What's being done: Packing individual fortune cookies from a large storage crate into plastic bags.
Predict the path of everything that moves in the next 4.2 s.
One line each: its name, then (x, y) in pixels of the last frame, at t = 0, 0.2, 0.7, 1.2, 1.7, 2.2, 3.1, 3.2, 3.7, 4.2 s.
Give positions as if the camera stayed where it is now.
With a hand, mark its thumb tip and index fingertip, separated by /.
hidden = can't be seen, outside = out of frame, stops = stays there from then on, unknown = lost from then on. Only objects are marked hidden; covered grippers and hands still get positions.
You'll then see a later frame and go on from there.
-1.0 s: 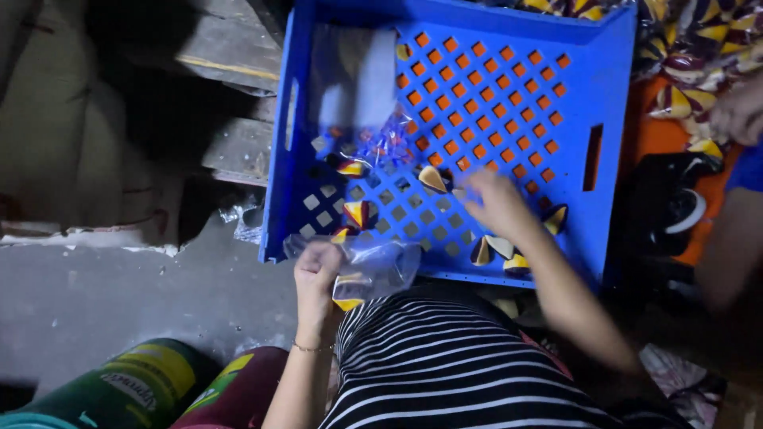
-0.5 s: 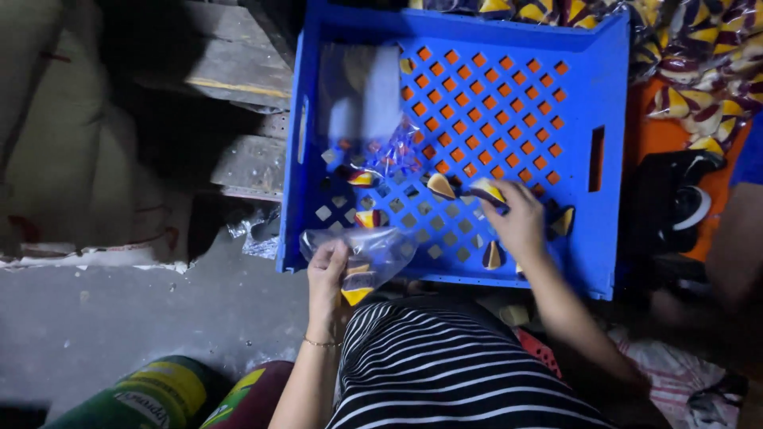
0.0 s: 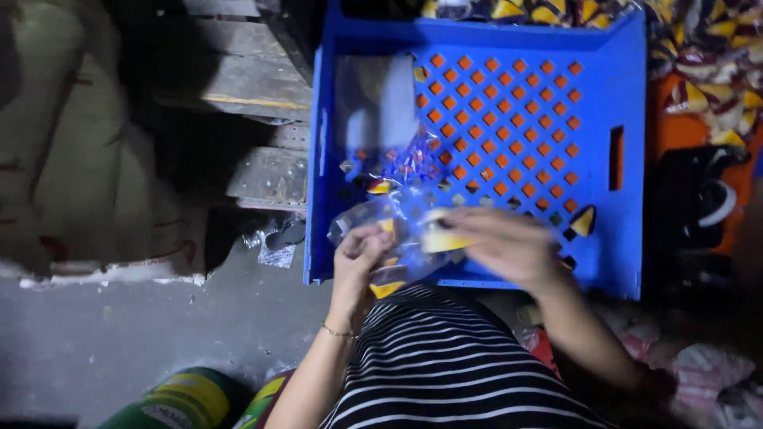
clear plastic bag with cookies: (387, 248) (422, 259) (431, 250) (455, 246) (470, 260) (417, 256) (384, 238) (386, 234) (447, 232) (544, 221)
yellow and purple fortune cookie: (446, 237) (404, 232) (418, 221) (438, 226) (455, 238) (378, 245) (349, 219) (353, 215) hidden hidden
yellow and purple fortune cookie: hidden hidden hidden hidden hidden (473, 216) (466, 209) (479, 205) (426, 216) hidden
yellow and purple fortune cookie: (583, 220) (583, 220) (583, 220) (583, 220) (583, 220) (583, 220) (506, 208) (513, 198) hidden hidden
left hand: (384, 240)/(381, 235) (430, 245)/(421, 235) (443, 205)/(438, 218) (461, 222)/(459, 238) (469, 229)/(462, 234) (392, 242)/(394, 230) (369, 210)/(373, 214) (370, 210)/(377, 213) (451, 216)/(433, 203) (509, 225)/(493, 208)
right hand: (460, 235)/(461, 228) (425, 236)/(411, 230) (431, 279)/(422, 252) (461, 269)/(451, 247) (480, 275)/(465, 270) (480, 230)/(480, 218) (455, 225)/(464, 202) (464, 216)/(481, 191) (454, 232)/(454, 212) (583, 200)/(588, 200)

